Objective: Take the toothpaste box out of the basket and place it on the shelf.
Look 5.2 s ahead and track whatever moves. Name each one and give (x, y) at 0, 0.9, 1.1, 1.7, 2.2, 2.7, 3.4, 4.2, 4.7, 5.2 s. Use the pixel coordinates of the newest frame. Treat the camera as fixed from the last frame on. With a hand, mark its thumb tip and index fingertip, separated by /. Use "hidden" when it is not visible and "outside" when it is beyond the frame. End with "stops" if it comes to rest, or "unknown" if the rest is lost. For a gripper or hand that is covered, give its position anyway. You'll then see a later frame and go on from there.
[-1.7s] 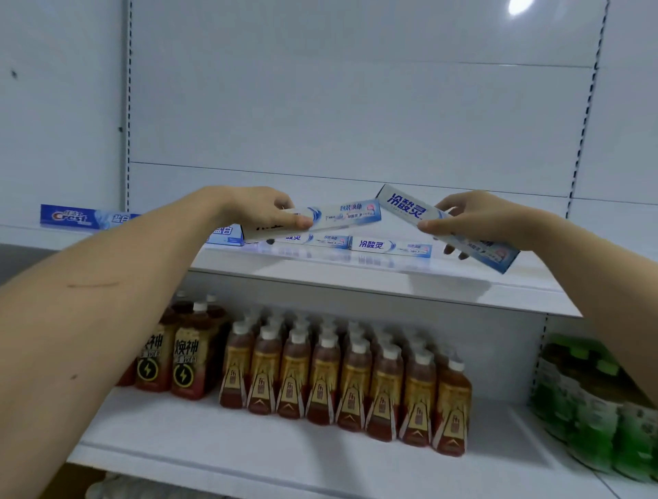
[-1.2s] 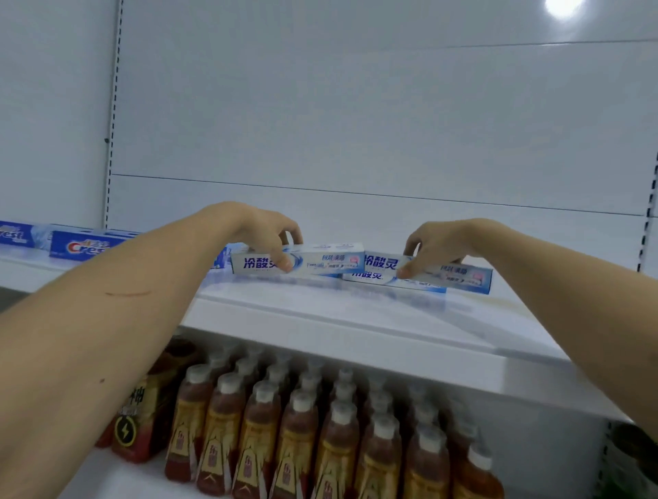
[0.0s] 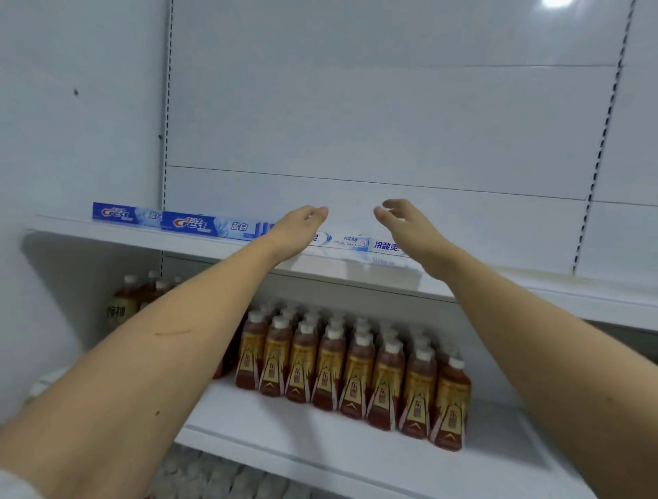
left hand: (326, 207)/(323, 210) (235, 461)/(256, 447) outside outside outside outside outside outside outside outside
right hand: (376, 206)/(381, 203) (339, 448)/(318, 438) outside outside outside outside outside outside outside outside

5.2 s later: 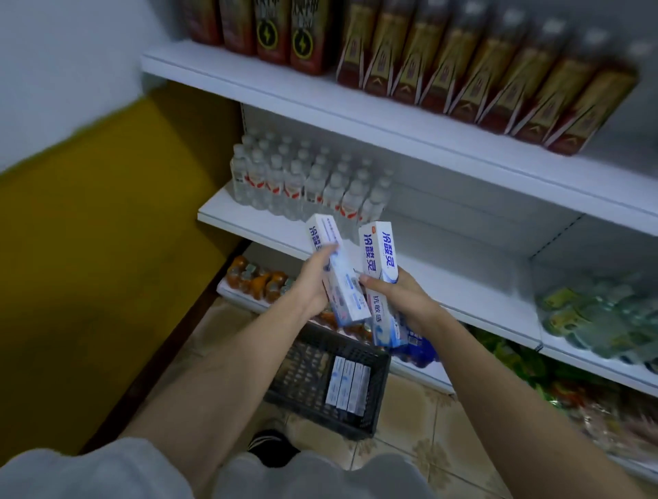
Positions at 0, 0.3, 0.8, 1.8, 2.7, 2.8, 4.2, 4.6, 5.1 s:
white and blue toothpaste box: (338, 270) (355, 253) (435, 203) outside outside outside outside outside hidden
white and blue toothpaste box: (381, 285) (418, 291) (543, 233) outside outside outside outside outside hidden
left hand: (339, 247)/(346, 254) (346, 222)/(357, 227) (418, 156)/(396, 153) outside outside outside outside outside (390, 239)/(395, 242)
right hand: (359, 280)/(362, 270) (386, 289)/(399, 263) (504, 250)/(511, 204) outside outside outside outside outside (428, 258)/(405, 266)

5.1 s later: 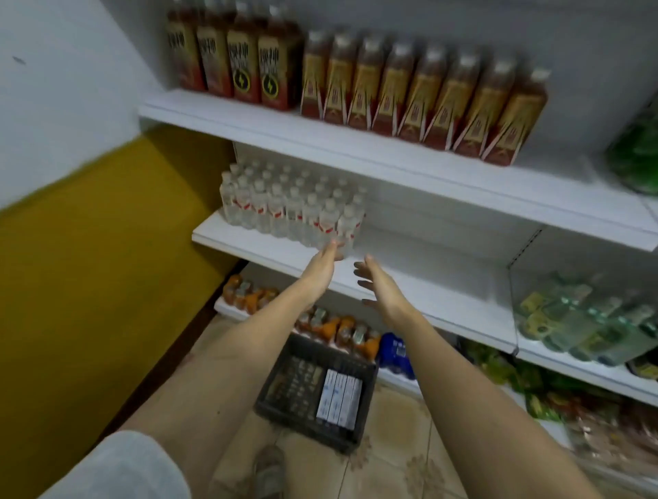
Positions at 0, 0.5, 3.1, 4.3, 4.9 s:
white and blue toothpaste box: (327, 394) (327, 394) (317, 397) (294, 319) (310, 241)
white and blue toothpaste box: (337, 398) (337, 398) (327, 390) (330, 335) (365, 250)
left hand: (332, 243)/(344, 247) (310, 328)/(316, 338) (324, 406)/(325, 402) (292, 303)/(274, 291) (275, 220)/(279, 232)
right hand: (364, 258)/(353, 268) (335, 346)/(331, 358) (323, 385)/(331, 389) (312, 328)/(322, 318) (345, 233)/(356, 235)

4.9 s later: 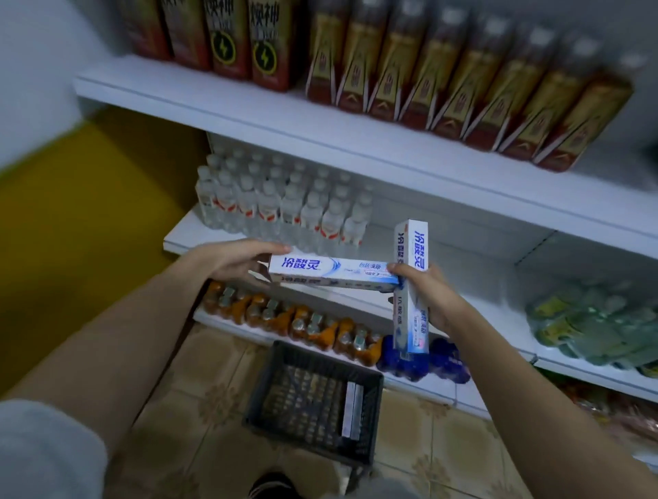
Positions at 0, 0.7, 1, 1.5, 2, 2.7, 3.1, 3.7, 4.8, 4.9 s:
white and blue toothpaste box: (334, 272) (400, 226) outside hidden outside outside outside outside hidden hidden
white and blue toothpaste box: (411, 288) (507, 247) outside outside outside outside outside outside hidden hidden
left hand: (294, 252)/(293, 260) (423, 231)/(398, 228) outside/(560, 14) unknown
right hand: (386, 268)/(394, 264) (495, 202)/(487, 200) outside unknown

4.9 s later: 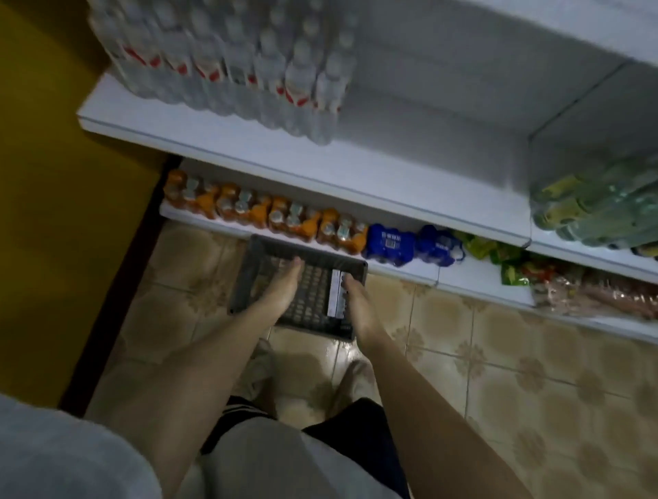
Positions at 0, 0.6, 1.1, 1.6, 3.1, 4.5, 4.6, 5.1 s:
white and blue toothpaste box: (334, 293) (334, 293) (334, 293) (324, 287) (317, 261) (503, 333) (468, 296) hidden
white and blue toothpaste box: (342, 295) (342, 295) (334, 282) (326, 281) (324, 273) outside outside hidden
left hand: (301, 257)/(306, 269) (325, 298)/(327, 300) (328, 295)/(332, 299) (319, 293)/(322, 299) (309, 271)/(304, 273) (332, 220)/(314, 198) (323, 185)/(306, 161) unknown
right hand: (346, 279)/(333, 285) (328, 299)/(331, 299) (332, 295)/(348, 289) (326, 300)/(332, 297) (318, 285)/(321, 284) (432, 189)/(437, 160) (456, 160)/(463, 129) unknown

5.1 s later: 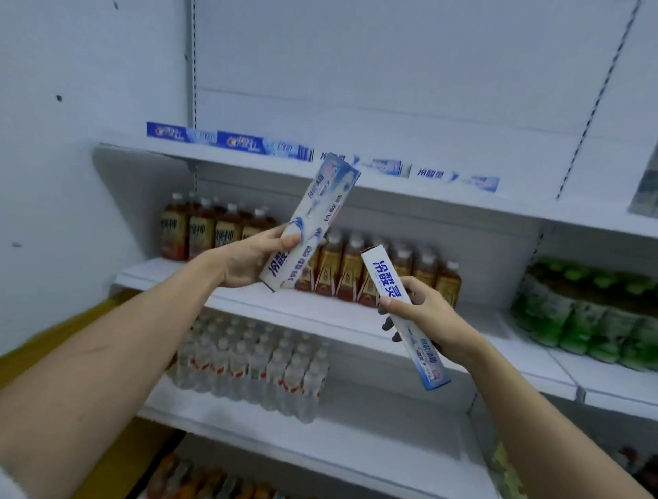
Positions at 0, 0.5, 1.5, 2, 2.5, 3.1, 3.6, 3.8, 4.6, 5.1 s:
white and blue toothpaste box: (311, 222) (339, 228) (362, 166) (365, 164) (363, 163) (363, 163) hidden hidden hidden hidden
white and blue toothpaste box: (405, 317) (394, 306) (463, 174) (461, 174) (445, 167) hidden hidden hidden hidden hidden
blue Crest toothpaste box: (181, 134) (181, 134) (181, 134) (181, 134) (181, 134) (181, 134) (181, 134) (181, 134) (201, 140) (211, 143)
left hand: (306, 249)/(314, 240) (333, 242)/(340, 237) (359, 167)/(359, 153) (366, 159)/(358, 151) (242, 120)/(241, 123) (100, 77)/(123, 96) (149, 109)/(149, 108) (166, 126)/(155, 113) unknown
right hand: (380, 300)/(382, 288) (366, 276)/(372, 274) (440, 179)/(443, 169) (432, 166)/(438, 159) (318, 127)/(323, 127) (162, 87)/(181, 95) (196, 106)/(212, 106) (206, 118)/(215, 113) unknown

